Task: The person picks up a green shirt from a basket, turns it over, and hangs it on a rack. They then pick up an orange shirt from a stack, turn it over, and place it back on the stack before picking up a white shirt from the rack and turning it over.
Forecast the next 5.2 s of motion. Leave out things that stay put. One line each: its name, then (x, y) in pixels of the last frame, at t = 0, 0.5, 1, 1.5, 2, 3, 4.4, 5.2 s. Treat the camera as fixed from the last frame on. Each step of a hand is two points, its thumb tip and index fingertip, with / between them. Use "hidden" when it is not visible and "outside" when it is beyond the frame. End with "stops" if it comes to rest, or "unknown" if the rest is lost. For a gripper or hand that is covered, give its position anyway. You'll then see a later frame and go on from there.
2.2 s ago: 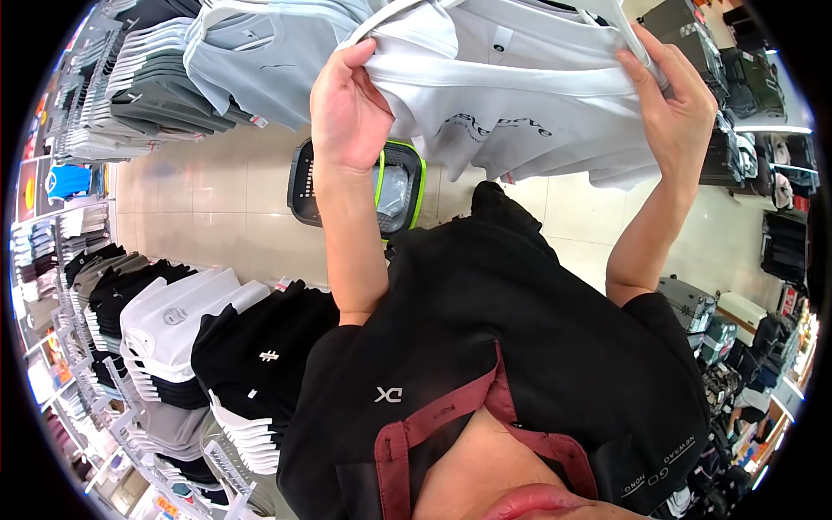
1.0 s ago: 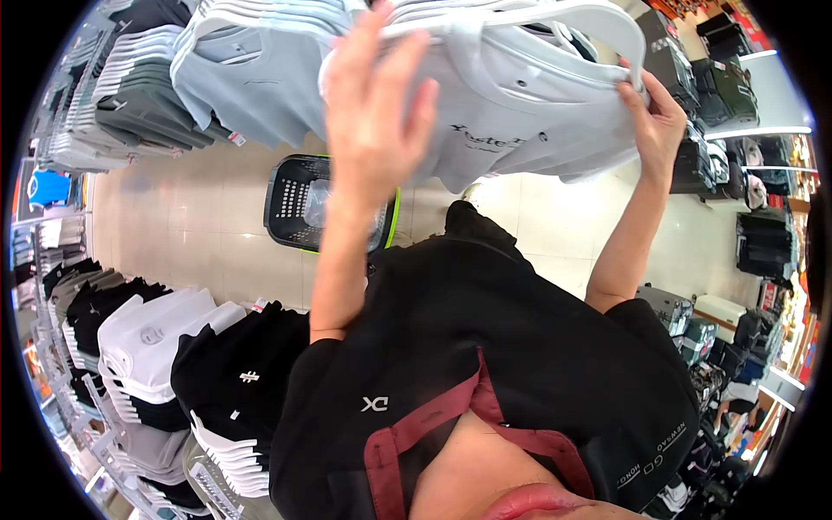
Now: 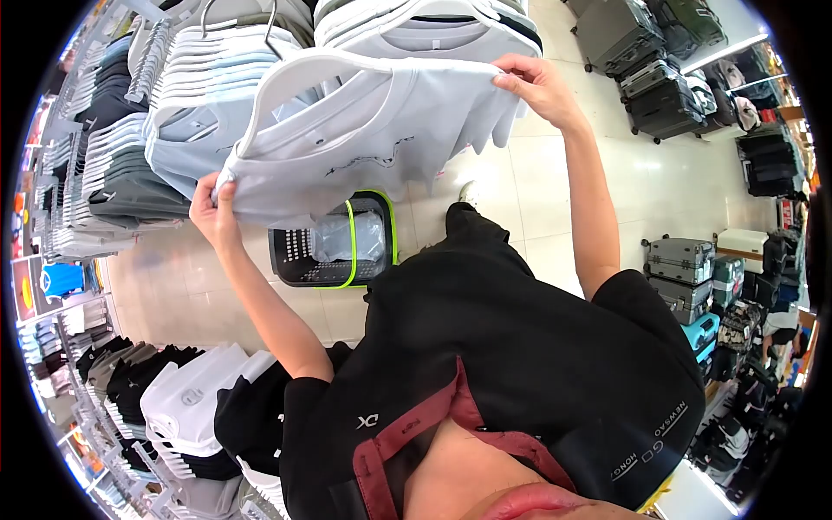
light grey printed T-shirt on a white hanger: (370, 140) (327, 148) (299, 155) (291, 189) (307, 220) (288, 238) (253, 319) (271, 214)
left hand: (230, 178)/(227, 179) (198, 218)/(196, 213) (162, 224)/(163, 217) (132, 252)/(157, 250) (138, 254)/(163, 246) (136, 267)/(161, 258) (105, 272)/(130, 243) (91, 200)/(136, 187)
right hand: (494, 79)/(485, 76) (455, 79)/(455, 73) (426, 69)/(417, 42) (393, 136)/(391, 126) (405, 192)/(392, 177) (410, 200)/(392, 182) (410, 344)/(397, 343) (393, 149)/(383, 124)

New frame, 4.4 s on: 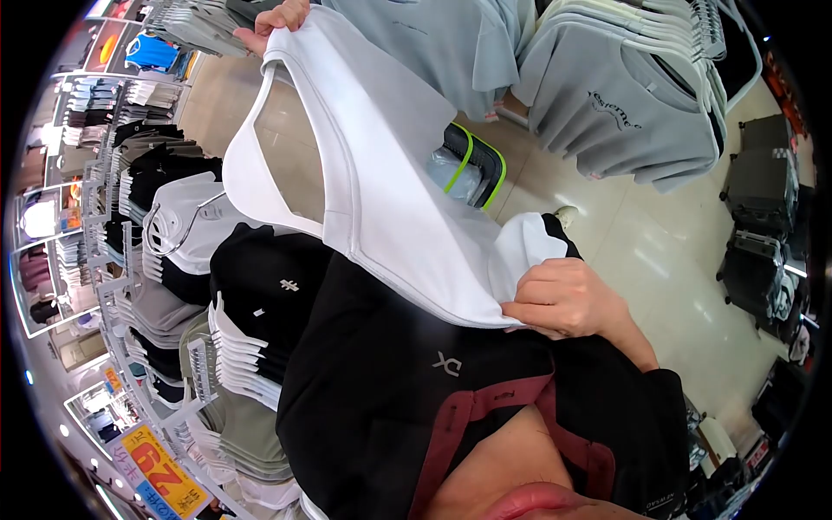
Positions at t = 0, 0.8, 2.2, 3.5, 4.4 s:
light grey printed T-shirt on a white hanger: (390, 188) (493, 112) (647, 105) (653, 100) (601, 191)
left hand: (231, 42)/(285, 32) outside (471, 4)/outside outside (510, 115)/(519, 127)
right hand: (518, 316)/(513, 308) (618, 152)/(623, 127) (792, 142)/(788, 134) (780, 148)/(777, 140) (690, 185)/(680, 183)

